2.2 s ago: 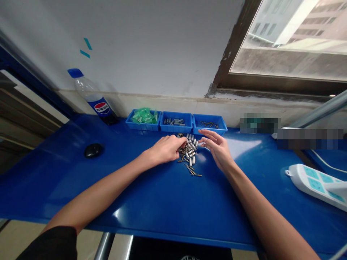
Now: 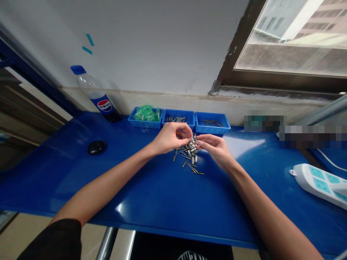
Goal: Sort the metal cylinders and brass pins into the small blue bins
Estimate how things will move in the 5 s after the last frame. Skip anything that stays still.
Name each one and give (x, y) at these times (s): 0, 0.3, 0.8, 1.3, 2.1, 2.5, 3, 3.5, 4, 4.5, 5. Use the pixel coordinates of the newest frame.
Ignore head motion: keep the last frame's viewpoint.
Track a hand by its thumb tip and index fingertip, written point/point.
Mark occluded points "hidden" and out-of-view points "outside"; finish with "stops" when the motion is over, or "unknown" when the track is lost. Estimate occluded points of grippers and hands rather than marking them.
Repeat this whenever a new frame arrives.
thin brass pin: (175, 157) (175, 157) (175, 157) (175, 157) (175, 157) (175, 157) (181, 149) (187, 140) (193, 141) (199, 138) hidden
left hand: (192, 140)/(191, 139) (187, 143)/(191, 142) (174, 148)/(179, 145) (177, 142)/(185, 140) (192, 141)/(190, 141) (188, 146)/(187, 144) (176, 151)/(182, 149) (185, 143)/(191, 140) (192, 140)/(195, 137) (185, 143)/(187, 141) (176, 145)/(179, 145)
right hand: (198, 142)/(196, 138) (198, 142)/(197, 139) (210, 135)/(211, 122) (205, 138)/(204, 131) (197, 144)/(195, 138) (202, 138)/(199, 136) (207, 136)/(205, 128) (204, 137)/(200, 133) (193, 149)/(196, 146) (200, 139)/(199, 136) (204, 137)/(202, 129)

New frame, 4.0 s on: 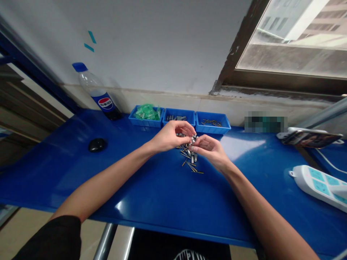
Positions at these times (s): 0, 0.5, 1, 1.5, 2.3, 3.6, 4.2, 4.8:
thin brass pin: (184, 163) (184, 163) (184, 163) (184, 163) (184, 163) (190, 138) (198, 141) hidden
thin brass pin: (192, 141) (199, 138) hidden hidden hidden hidden hidden hidden
left hand: (192, 140)/(194, 136) (185, 143)/(187, 141) (176, 144)/(179, 144) (181, 141)/(186, 142) (189, 146)/(188, 143) (188, 142)/(194, 139) (194, 142)/(192, 137) (190, 161)/(191, 161)
right hand: (193, 148)/(196, 145) (200, 139)/(199, 135) (204, 136)/(202, 129) (201, 137)/(200, 133) (200, 140)/(199, 135) (201, 138)/(201, 132) (199, 141)/(197, 139) (205, 135)/(205, 127)

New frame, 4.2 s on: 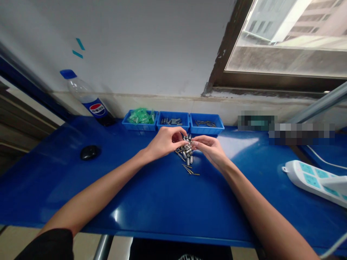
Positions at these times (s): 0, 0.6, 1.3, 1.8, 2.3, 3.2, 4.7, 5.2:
thin brass pin: (187, 170) (187, 170) (187, 170) (187, 170) (187, 170) (187, 170) (187, 170) (190, 155)
left hand: (189, 144)/(187, 139) (186, 163)/(187, 163) (188, 158)/(188, 159) (190, 148)/(188, 145) (183, 152)/(180, 152) (175, 157)/(177, 160) (194, 165)/(193, 159) (187, 161)/(189, 161)
right hand: (193, 142)/(192, 140) (200, 136)/(199, 128) (200, 137)/(198, 132) (191, 145)/(188, 142) (194, 142)/(193, 140) (193, 139)/(193, 125) (202, 135)/(203, 124) (201, 136)/(200, 129)

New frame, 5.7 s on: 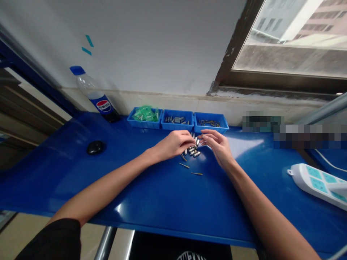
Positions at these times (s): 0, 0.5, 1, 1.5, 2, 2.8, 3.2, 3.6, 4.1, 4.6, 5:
thin brass pin: (197, 174) (197, 174) (197, 174) (196, 146) (195, 142) hidden hidden hidden hidden hidden hidden
thin brass pin: (184, 165) (184, 165) (184, 165) (184, 165) (184, 165) (184, 165) (184, 165) (184, 165) (184, 165) (184, 165) (187, 159)
left hand: (194, 145)/(197, 146) (194, 143)/(194, 143) (198, 164)/(197, 160) (196, 153)/(195, 153) (196, 144)/(193, 142) (190, 157)/(188, 155) (191, 156)/(188, 154) (191, 146)/(192, 147) (191, 153)/(185, 151) (180, 159)/(178, 161) (183, 163)/(182, 162)
right hand: (203, 136)/(201, 132) (198, 142)/(197, 140) (205, 136)/(208, 122) (204, 136)/(204, 129) (196, 143)/(195, 141) (200, 138)/(200, 137) (200, 138)/(200, 137) (201, 137)/(200, 137) (197, 142)/(196, 141) (204, 136)/(204, 127) (203, 136)/(202, 130)

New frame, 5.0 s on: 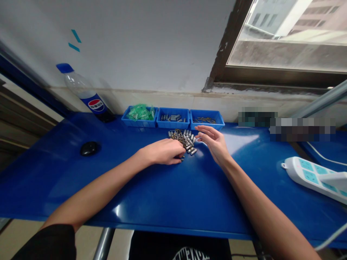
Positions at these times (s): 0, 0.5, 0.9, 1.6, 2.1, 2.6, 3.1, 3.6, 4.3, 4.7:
thin brass pin: (182, 157) (187, 144) (189, 142) hidden hidden hidden hidden hidden hidden hidden
thin brass pin: hidden hidden hidden (178, 156) (178, 156) (178, 156) (178, 156) (179, 156) (187, 139) hidden
left hand: (180, 161)/(178, 161) (185, 148)/(185, 150) (188, 145)/(187, 143) (175, 153)/(177, 154) (177, 146)/(177, 148) (185, 142)/(185, 140) (177, 157)/(175, 153) (178, 153)/(177, 157) (184, 143)/(184, 142) (176, 145)/(178, 144)
right hand: (199, 133)/(198, 127) (198, 134)/(196, 130) (190, 143)/(189, 141) (201, 131)/(201, 123) (199, 132)/(197, 129) (191, 142)/(189, 138) (203, 131)/(202, 123) (201, 132)/(200, 127) (191, 143)/(189, 140) (199, 135)/(201, 121)

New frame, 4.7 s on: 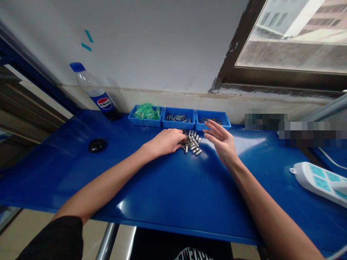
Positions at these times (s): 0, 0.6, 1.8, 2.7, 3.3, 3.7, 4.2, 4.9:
left hand: (181, 145)/(183, 144) (179, 144)/(185, 145) (190, 144)/(193, 140) (181, 145)/(181, 148) (188, 141)/(190, 143) (188, 140)/(189, 142) (186, 154)/(186, 149) (181, 142)/(186, 142)
right hand: (205, 136)/(207, 122) (203, 136)/(204, 127) (197, 142)/(196, 139) (204, 135)/(205, 126) (201, 137)/(199, 135) (199, 141)/(196, 138) (206, 134)/(206, 124) (203, 135)/(201, 132)

